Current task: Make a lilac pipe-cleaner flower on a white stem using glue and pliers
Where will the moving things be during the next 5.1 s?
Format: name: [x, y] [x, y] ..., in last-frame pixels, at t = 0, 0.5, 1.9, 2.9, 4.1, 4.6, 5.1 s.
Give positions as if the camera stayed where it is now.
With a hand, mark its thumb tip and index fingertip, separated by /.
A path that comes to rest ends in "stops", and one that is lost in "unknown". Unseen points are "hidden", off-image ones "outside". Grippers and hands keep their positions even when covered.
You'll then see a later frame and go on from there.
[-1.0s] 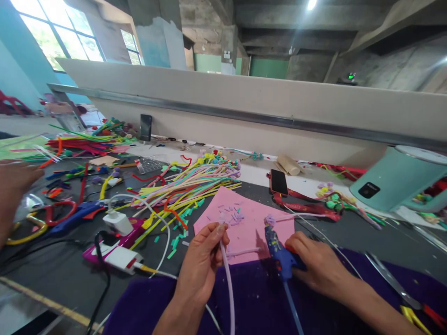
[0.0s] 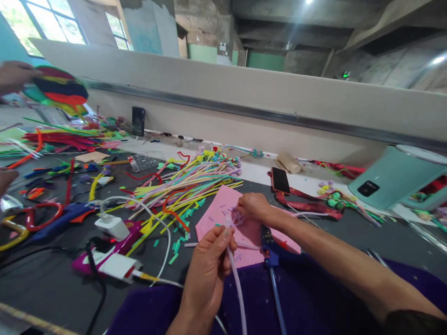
lilac pipe-cleaner flower on stem: [233, 265] [236, 265] [261, 281] [264, 283] [263, 283] [264, 286] [266, 291]
small lilac pipe-cleaner piece: hidden [244, 207] [265, 249] [264, 253] [264, 251] [265, 250] [267, 256]
left hand: [231, 231]/[231, 240] [235, 234]/[236, 244] [261, 246]/[258, 259] [262, 247]/[259, 256] [261, 248]/[260, 260] [262, 251]/[262, 264] [265, 255]/[264, 265]
right hand: [239, 208]/[242, 207] [246, 208]/[245, 211] [268, 249]/[266, 251] [267, 252]/[268, 254] [267, 245]/[269, 251] [266, 247]/[268, 253] [269, 252]/[268, 258]

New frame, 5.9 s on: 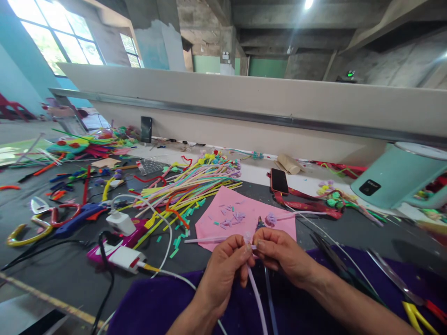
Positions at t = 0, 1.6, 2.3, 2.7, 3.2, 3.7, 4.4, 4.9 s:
lilac pipe-cleaner flower on stem: [252, 278] [248, 277] [245, 275] [243, 274] [225, 265] [220, 263] [245, 281] [254, 263]
red pipe-cleaner fan with yellow rim: hidden hidden hidden [248, 183] [184, 166] [171, 175] [168, 165] [168, 165]
left hand: [252, 246]/[250, 254] [242, 239]/[242, 248] [241, 238]/[239, 247] [239, 239]/[240, 250] [221, 235]/[222, 244] [214, 232]/[218, 241] [245, 239]/[245, 252] [258, 231]/[258, 242]

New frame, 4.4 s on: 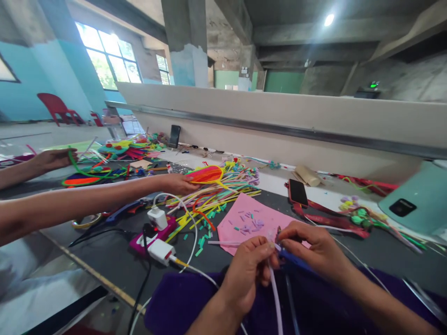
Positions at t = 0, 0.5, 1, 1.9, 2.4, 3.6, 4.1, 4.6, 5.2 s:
lilac pipe-cleaner flower on stem: [274, 282] [280, 267] [282, 271] [273, 276] [273, 280] [271, 273] [271, 267] [273, 268] [274, 270]
left hand: [273, 242]/[273, 255] [284, 237]/[284, 247] [283, 238]/[282, 251] [293, 256]/[294, 266] [293, 257]/[293, 267] [291, 248]/[291, 259] stops
right hand: [284, 242]/[279, 244] [296, 239]/[292, 239] [291, 243]/[289, 246] [304, 248]/[301, 250] [301, 249]/[301, 252] [310, 233]/[299, 235] [299, 253]/[286, 234] [301, 241]/[289, 238] [298, 241]/[292, 247]

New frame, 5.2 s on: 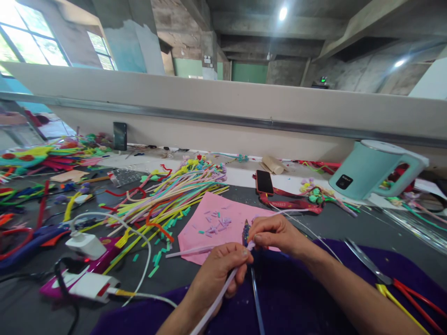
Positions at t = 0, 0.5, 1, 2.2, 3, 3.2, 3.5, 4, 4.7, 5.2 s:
lilac pipe-cleaner flower on stem: [230, 278] [230, 278] [229, 278] [234, 282] [241, 266] [241, 263] [238, 265] [237, 267] [227, 266] [258, 273]
left hand: [248, 251]/[251, 262] [248, 251]/[251, 262] [247, 245]/[249, 258] [251, 249]/[249, 264] [235, 239]/[241, 234] [231, 237]/[228, 223] [232, 239]/[232, 228] [233, 239]/[234, 230] [244, 252]/[242, 267] [259, 276]/[261, 298]
right hand: [254, 240]/[250, 247] [254, 242]/[251, 250] [259, 225]/[246, 230] [253, 255]/[247, 251] [233, 264]/[236, 278] [232, 264]/[238, 279] [231, 269]/[237, 286] [229, 268]/[235, 288] [254, 242]/[249, 236] [261, 242]/[253, 240]

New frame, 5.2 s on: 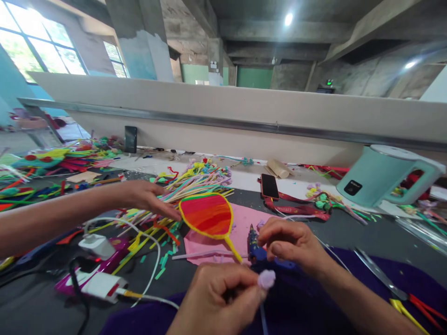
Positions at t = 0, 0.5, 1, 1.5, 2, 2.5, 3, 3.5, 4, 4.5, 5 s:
lilac pipe-cleaner flower on stem: [265, 280] [291, 311] [296, 325] [293, 321] [292, 317] [290, 316] [286, 309] [219, 280] [204, 276] [213, 278] [207, 272]
red pipe-cleaner fan with yellow rim: [207, 216] [207, 216] [201, 224] [200, 224] [199, 226] [207, 213] [219, 198] [227, 192] [237, 193] [239, 196] [232, 204]
left hand: [267, 283]/[269, 306] [287, 322]/[292, 331] outside [288, 334]/outside outside [285, 332]/[292, 331] [286, 322]/[289, 334] [230, 245]/[235, 247] [207, 232]/[213, 227] [220, 237]/[226, 230] [212, 231]/[215, 225]
right hand: [269, 248]/[260, 246] [251, 243]/[251, 252] [227, 249]/[234, 249] [226, 249]/[223, 241] [224, 248]/[220, 246] [241, 235]/[233, 225] [259, 225]/[253, 218] [264, 223]/[260, 217] [273, 229]/[268, 223] [278, 233]/[274, 228] [275, 240]/[270, 237]

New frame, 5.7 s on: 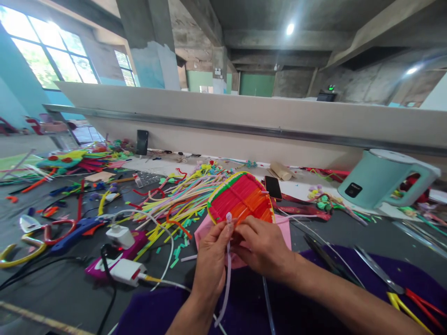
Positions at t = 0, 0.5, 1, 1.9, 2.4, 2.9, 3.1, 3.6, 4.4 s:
lilac pipe-cleaner flower on stem: [229, 262] [227, 259] [226, 259] [214, 257] [224, 258] [233, 265] [238, 267] [239, 274] [241, 278]
red pipe-cleaner fan with yellow rim: [241, 202] [242, 208] [241, 209] [230, 204] [346, 202] [412, 232] [412, 232] [412, 232] hidden
left hand: [234, 225]/[236, 218] [233, 225]/[233, 219] [231, 226]/[231, 220] [215, 221]/[214, 215] [230, 225]/[235, 219] [241, 229]/[247, 233] [252, 239]/[255, 251] [259, 244]/[259, 262] [264, 246]/[259, 252]
right hand: [235, 245]/[234, 236] [272, 202]/[269, 202] [267, 197]/[265, 198] [266, 219]/[262, 240] [361, 225]/[357, 228] [357, 216]/[350, 224] [311, 223]/[305, 224] [262, 243]/[255, 234] [262, 247]/[258, 245]

